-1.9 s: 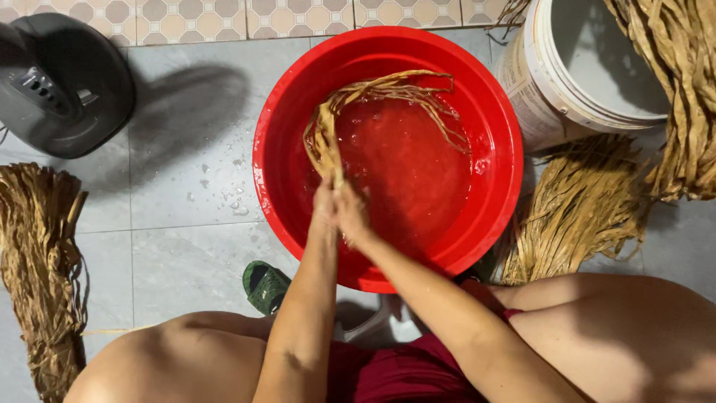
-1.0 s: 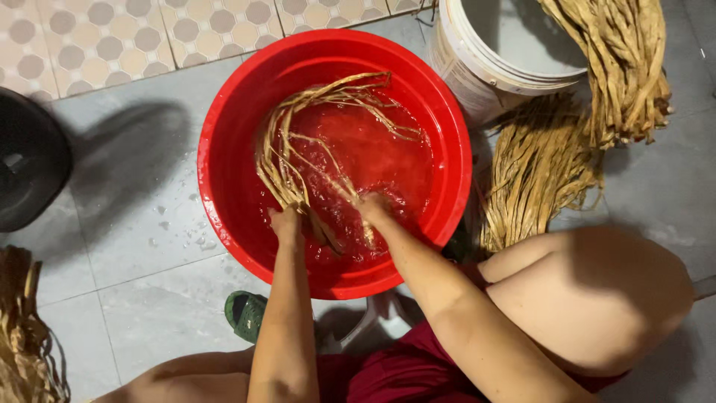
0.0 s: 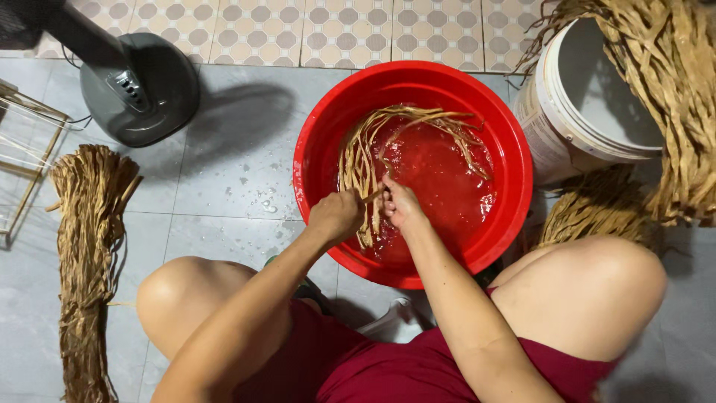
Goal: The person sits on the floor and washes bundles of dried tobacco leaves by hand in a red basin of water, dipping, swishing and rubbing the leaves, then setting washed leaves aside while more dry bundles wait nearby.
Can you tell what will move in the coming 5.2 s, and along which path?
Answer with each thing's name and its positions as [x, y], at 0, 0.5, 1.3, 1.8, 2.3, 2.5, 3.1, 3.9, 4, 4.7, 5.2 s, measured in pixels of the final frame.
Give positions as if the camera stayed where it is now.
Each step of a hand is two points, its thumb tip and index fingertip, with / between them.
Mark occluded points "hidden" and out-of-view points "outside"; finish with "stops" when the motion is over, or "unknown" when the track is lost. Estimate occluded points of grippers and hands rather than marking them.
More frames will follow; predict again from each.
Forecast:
bunch of tan tobacco leaves: [367, 134] [355, 134] [362, 127] [358, 136] [361, 136] [360, 138] [363, 159] [354, 146] [353, 149] [362, 145] [353, 136]
left hand: [358, 202]/[354, 205] [274, 148]/[287, 161] [362, 156]/[372, 152] [371, 167]/[370, 173] [367, 177]/[359, 170] [371, 183]/[362, 184] [335, 174]/[339, 184] [349, 157]/[356, 166] [363, 170]/[364, 175] [377, 178]/[371, 185] [322, 147]/[334, 156]
right hand: [383, 171]/[378, 183] [464, 165]/[455, 168] [367, 192]/[364, 196] [368, 196]/[371, 200] [374, 160]/[370, 158] [374, 157]/[372, 167] [457, 147]/[450, 149] [383, 196]/[385, 202] [391, 192]/[390, 197] [374, 165]/[371, 173] [468, 157]/[455, 159]

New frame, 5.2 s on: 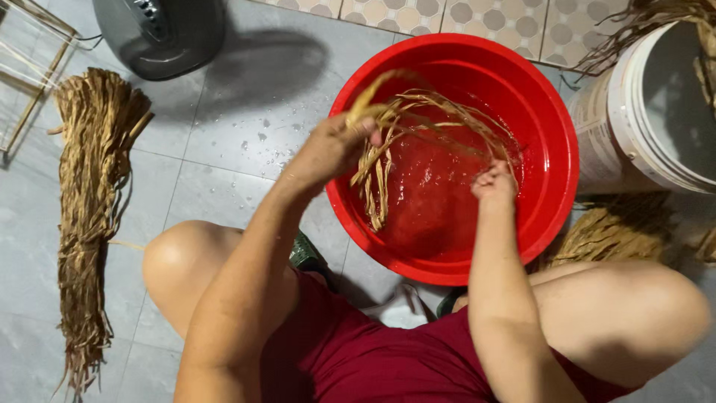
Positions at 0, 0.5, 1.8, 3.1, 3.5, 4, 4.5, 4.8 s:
bunch of tan tobacco leaves: [397, 112] [395, 106] [411, 119] [387, 112] [376, 102] [403, 120] [426, 134] [447, 157]
left hand: [371, 123]/[381, 135] [389, 117]/[392, 127] [409, 151]/[399, 131] [367, 117]/[376, 110] [355, 99]/[357, 107] [399, 167]/[391, 154] [427, 186]/[422, 182] [441, 196]/[438, 189]
right hand: [509, 155]/[496, 155] [358, 178]/[359, 160] [408, 153]/[400, 146] [413, 173]/[405, 181] [408, 198]/[401, 197] [415, 154]/[415, 150] [424, 147]/[417, 155] [478, 153]/[470, 159]

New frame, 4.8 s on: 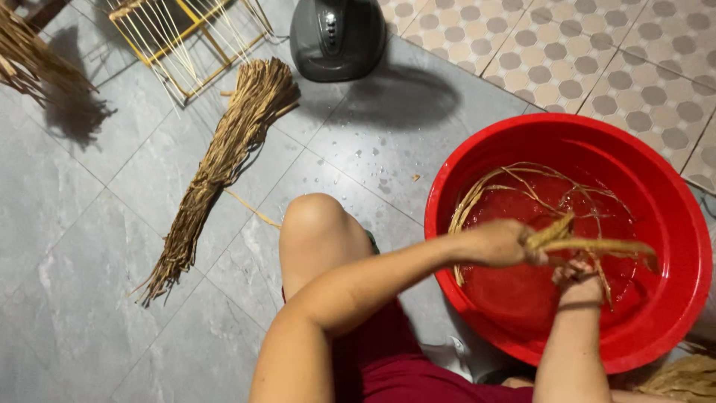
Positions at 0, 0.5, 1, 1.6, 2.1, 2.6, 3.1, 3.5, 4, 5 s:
bunch of tan tobacco leaves: [554, 229] [550, 186] [524, 157] [522, 185] [529, 186] [533, 205] [532, 137] [504, 151] [524, 172] [545, 217]
left hand: [542, 262]/[537, 256] [538, 211]/[535, 208] [517, 172]/[520, 173] [522, 212]/[512, 211] [515, 220]/[506, 206] [520, 232]/[502, 238] [511, 157]/[513, 158] [513, 161]/[502, 169] [506, 206]/[507, 200] [528, 254]/[516, 251]
right hand: [586, 239]/[574, 241] [628, 250]/[623, 249] [486, 233]/[478, 232] [525, 221]/[523, 222] [526, 210]/[520, 207] [569, 241]/[560, 241] [514, 233]/[500, 231] [480, 240]/[479, 243] [525, 220]/[519, 214] [582, 239]/[570, 235]

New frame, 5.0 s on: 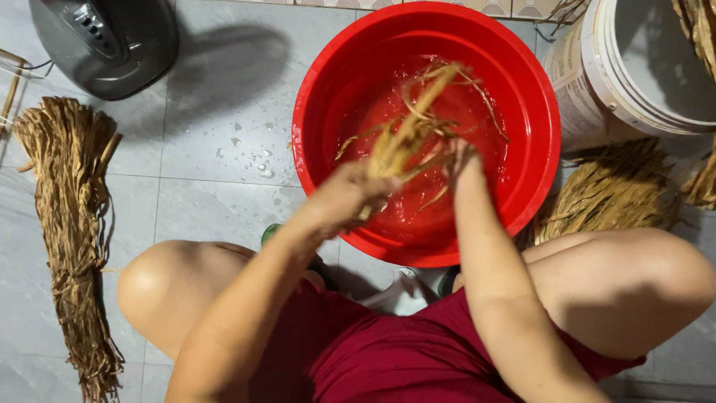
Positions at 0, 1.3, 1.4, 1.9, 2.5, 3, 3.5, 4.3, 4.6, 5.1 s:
bunch of tan tobacco leaves: [408, 129] [364, 106] [378, 103] [407, 123] [383, 108] [433, 157] [386, 124] [447, 168] [407, 84] [400, 106]
left hand: [396, 185]/[388, 187] [369, 140]/[365, 142] [378, 146]/[375, 143] [397, 174]/[394, 176] [372, 164]/[374, 167] [404, 231]/[389, 235] [293, 167]/[299, 177] [409, 228]/[398, 230] [371, 153]/[369, 154] [398, 202]/[394, 187]
right hand: [456, 125]/[445, 127] [408, 141]/[403, 152] [416, 123]/[408, 136] [459, 138]/[461, 136] [421, 128]/[391, 141] [433, 131]/[426, 135] [544, 117]/[511, 113] [460, 124]/[453, 121] [485, 115]/[455, 122] [416, 164]/[414, 167]

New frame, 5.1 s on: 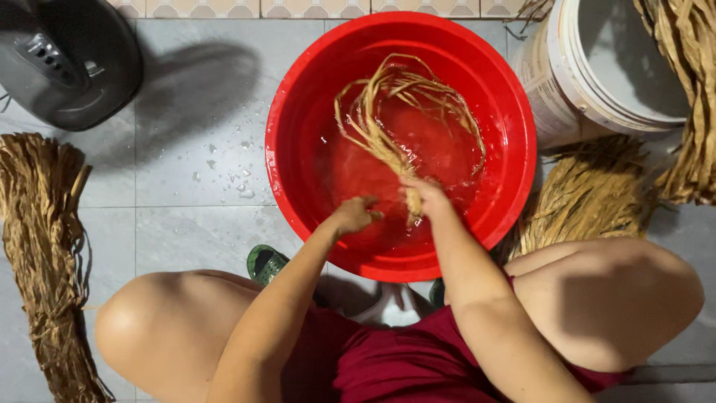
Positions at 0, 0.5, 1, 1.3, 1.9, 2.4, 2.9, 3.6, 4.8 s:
bunch of tan tobacco leaves: [375, 118] [376, 116] [352, 163] [424, 99] [374, 106] [366, 134] [425, 158] [394, 126] [490, 108]
left hand: [381, 215]/[377, 199] [379, 178]/[373, 187] [341, 138]/[348, 137] [321, 132]/[342, 140] [357, 165]/[362, 175] [381, 163]/[382, 171] [327, 132]/[338, 134] [357, 165]/[362, 174] [330, 147]/[353, 155]
right hand: [396, 174]/[394, 177] [367, 192]/[360, 194] [410, 197]/[404, 185] [505, 139]/[514, 129] [387, 195]/[389, 194] [372, 203]/[379, 208] [525, 181]/[506, 169] [377, 200]/[377, 194] [698, 129]/[652, 111]

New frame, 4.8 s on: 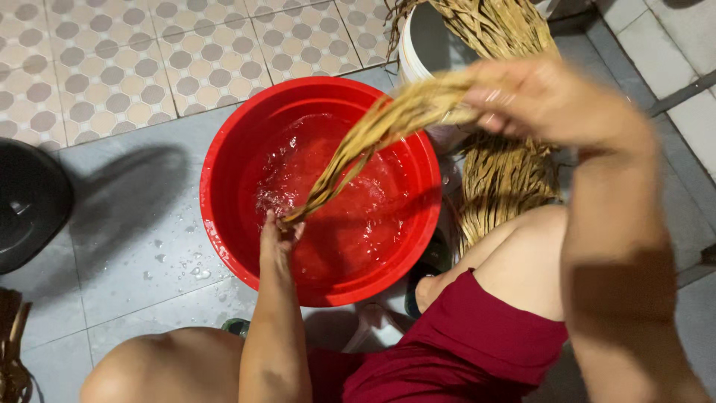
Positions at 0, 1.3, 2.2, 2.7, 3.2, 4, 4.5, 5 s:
bunch of tan tobacco leaves: [375, 129] [538, 33] hidden hidden hidden hidden hidden hidden
bunch of tan tobacco leaves: hidden hidden hidden [533, 212] [623, 191] [338, 165] [287, 149] [305, 153]
left hand: [269, 205]/[291, 205] [289, 216]/[293, 214] [294, 222]/[296, 221] [293, 224]/[296, 223] [298, 217]/[301, 217] [196, 182]/[173, 160] [271, 209]/[242, 209] [324, 208]/[312, 228]
right hand: [477, 96]/[452, 93] [581, 58]/[579, 58] [505, 204]/[514, 211] [517, 215]/[519, 215] [659, 226]/[658, 231] [396, 161]/[394, 144] [331, 161]/[335, 153] [326, 199]/[329, 215]

